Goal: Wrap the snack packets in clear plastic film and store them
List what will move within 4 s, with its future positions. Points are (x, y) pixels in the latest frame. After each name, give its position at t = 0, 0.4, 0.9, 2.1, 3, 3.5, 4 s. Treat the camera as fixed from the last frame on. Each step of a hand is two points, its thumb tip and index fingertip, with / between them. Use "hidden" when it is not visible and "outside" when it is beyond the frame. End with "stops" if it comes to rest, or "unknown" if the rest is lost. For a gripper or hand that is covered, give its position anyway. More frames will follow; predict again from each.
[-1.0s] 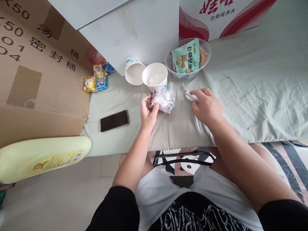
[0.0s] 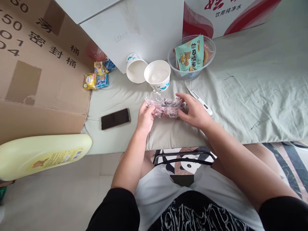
brown snack packet: (167, 110) (171, 108) (175, 108) (174, 112) (188, 101) (204, 28) (185, 60)
clear plastic film: (165, 107) (167, 105) (170, 104) (166, 122) (169, 121) stops
left hand: (155, 105)/(152, 103) (149, 107)/(143, 100) (160, 109)/(156, 103) (147, 107)/(136, 100) (150, 106)/(147, 109) stops
right hand: (180, 111)/(173, 96) (193, 102)/(186, 102) (190, 101)/(189, 94) (183, 107)/(177, 100) (187, 101)/(184, 94) (205, 33)/(209, 2) (187, 66)/(186, 46)

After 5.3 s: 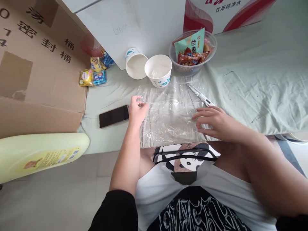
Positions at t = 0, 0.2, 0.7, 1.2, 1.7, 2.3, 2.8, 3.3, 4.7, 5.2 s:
clear plastic film: (172, 116) (172, 114) (186, 102) (174, 96) (172, 103) (172, 99) (172, 102) (179, 103) (168, 107) (176, 114)
white utility knife: (201, 96) (201, 96) (201, 96) (201, 96) (201, 96) (201, 96) (201, 96) (202, 92) (222, 85) (222, 85)
left hand: (147, 105)/(142, 99) (142, 104)/(136, 96) (171, 130)/(174, 125) (147, 99)/(145, 101) (144, 104)/(143, 102) (139, 101)/(142, 101) (147, 104)/(144, 96) (162, 103)/(160, 97) (177, 114)/(178, 120) (164, 107)/(165, 107)
right hand: (198, 128)/(199, 131) (201, 115)/(204, 116) (210, 90)/(220, 94) (201, 96)/(211, 87) (202, 99)/(204, 91) (207, 99)/(198, 100) (199, 103)/(197, 102) (212, 103)/(205, 98) (192, 116)/(183, 104) (187, 124)/(188, 127)

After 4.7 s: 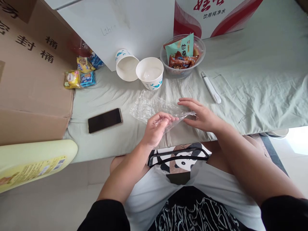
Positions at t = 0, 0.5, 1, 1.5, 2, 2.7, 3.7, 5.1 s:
clear plastic film: (161, 110) (169, 118) (176, 120) (173, 122) (174, 119) (171, 117) (168, 107) (168, 111)
left hand: (170, 118)/(171, 123) (157, 111)/(158, 110) (147, 111)/(162, 110) (168, 125)/(165, 112) (160, 116)/(158, 115) (158, 115)/(159, 115) (159, 116)/(160, 116) (158, 114)/(157, 114)
right hand: (185, 118)/(176, 107) (180, 127)/(181, 130) (187, 114)/(185, 120) (180, 116)/(179, 118) (182, 108)/(181, 100) (179, 130)/(166, 123) (183, 117)/(171, 113) (179, 117)/(179, 111)

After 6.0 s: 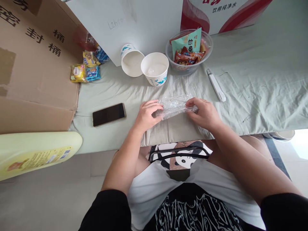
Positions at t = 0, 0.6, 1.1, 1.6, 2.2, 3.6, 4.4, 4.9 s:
clear plastic film: (174, 107) (175, 109) (176, 110) (174, 114) (177, 112) (180, 106) (150, 89) hidden
left hand: (163, 114)/(163, 112) (162, 111)/(162, 110) (161, 113)/(161, 101) (165, 114)/(165, 100) (175, 112)/(171, 113) (178, 117)/(175, 112) (145, 96)/(141, 100) unknown
right hand: (189, 111)/(186, 108) (189, 104)/(189, 94) (192, 107)/(188, 98) (185, 116)/(177, 107) (173, 115)/(177, 107) (179, 107)/(185, 98) (181, 103)/(179, 97) (173, 100)/(168, 96)

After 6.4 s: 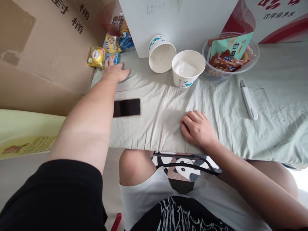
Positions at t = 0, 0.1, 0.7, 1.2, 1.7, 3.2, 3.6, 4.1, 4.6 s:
white utility knife: (249, 100) (249, 100) (249, 100) (249, 100) (249, 100) (237, 105) (211, 104) (207, 106) (208, 109)
blue snack packet: (112, 59) (112, 59) (112, 59) (117, 61) (146, 80) (185, 95) (191, 96) (193, 97) (180, 90)
clear film wrapper of blue packet: hidden hidden hidden hidden (146, 80) (185, 95) (191, 98) (193, 99) (180, 90)
left hand: (130, 73)/(123, 64) (129, 72)/(122, 66) (134, 84)/(129, 74) (126, 70)/(118, 61) (148, 87)/(146, 75) (185, 97)/(178, 91) (194, 99)/(186, 90) (197, 100)/(187, 91) (178, 90)/(170, 90)
right hand: (182, 122)/(182, 125) (182, 122)/(182, 124) (183, 123)/(182, 124) (183, 122)/(182, 125) (187, 121)/(183, 118) (237, 107)/(232, 107) (215, 110)/(206, 107) (210, 111)/(202, 105) (212, 113)/(204, 108)

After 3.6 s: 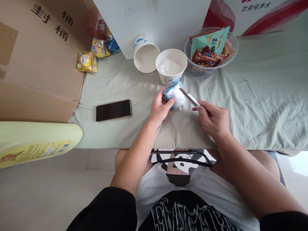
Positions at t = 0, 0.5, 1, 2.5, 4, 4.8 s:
white utility knife: (194, 101) (191, 103) (192, 106) (213, 102) stops
blue snack packet: (175, 95) (178, 96) (166, 90) (183, 104) (192, 102) (188, 107)
clear film wrapper of blue packet: (176, 96) (177, 97) (166, 89) (177, 103) (177, 99) (176, 108)
left hand: (178, 97)/(171, 89) (180, 98)/(173, 90) (162, 90)/(156, 90) (173, 92)/(170, 97) (164, 97)/(164, 97) (164, 111)/(164, 116)
right hand: (198, 107)/(191, 104) (194, 108)/(188, 102) (197, 109)/(190, 105) (184, 115)/(184, 104) (201, 106)/(198, 97) (190, 118)/(188, 122)

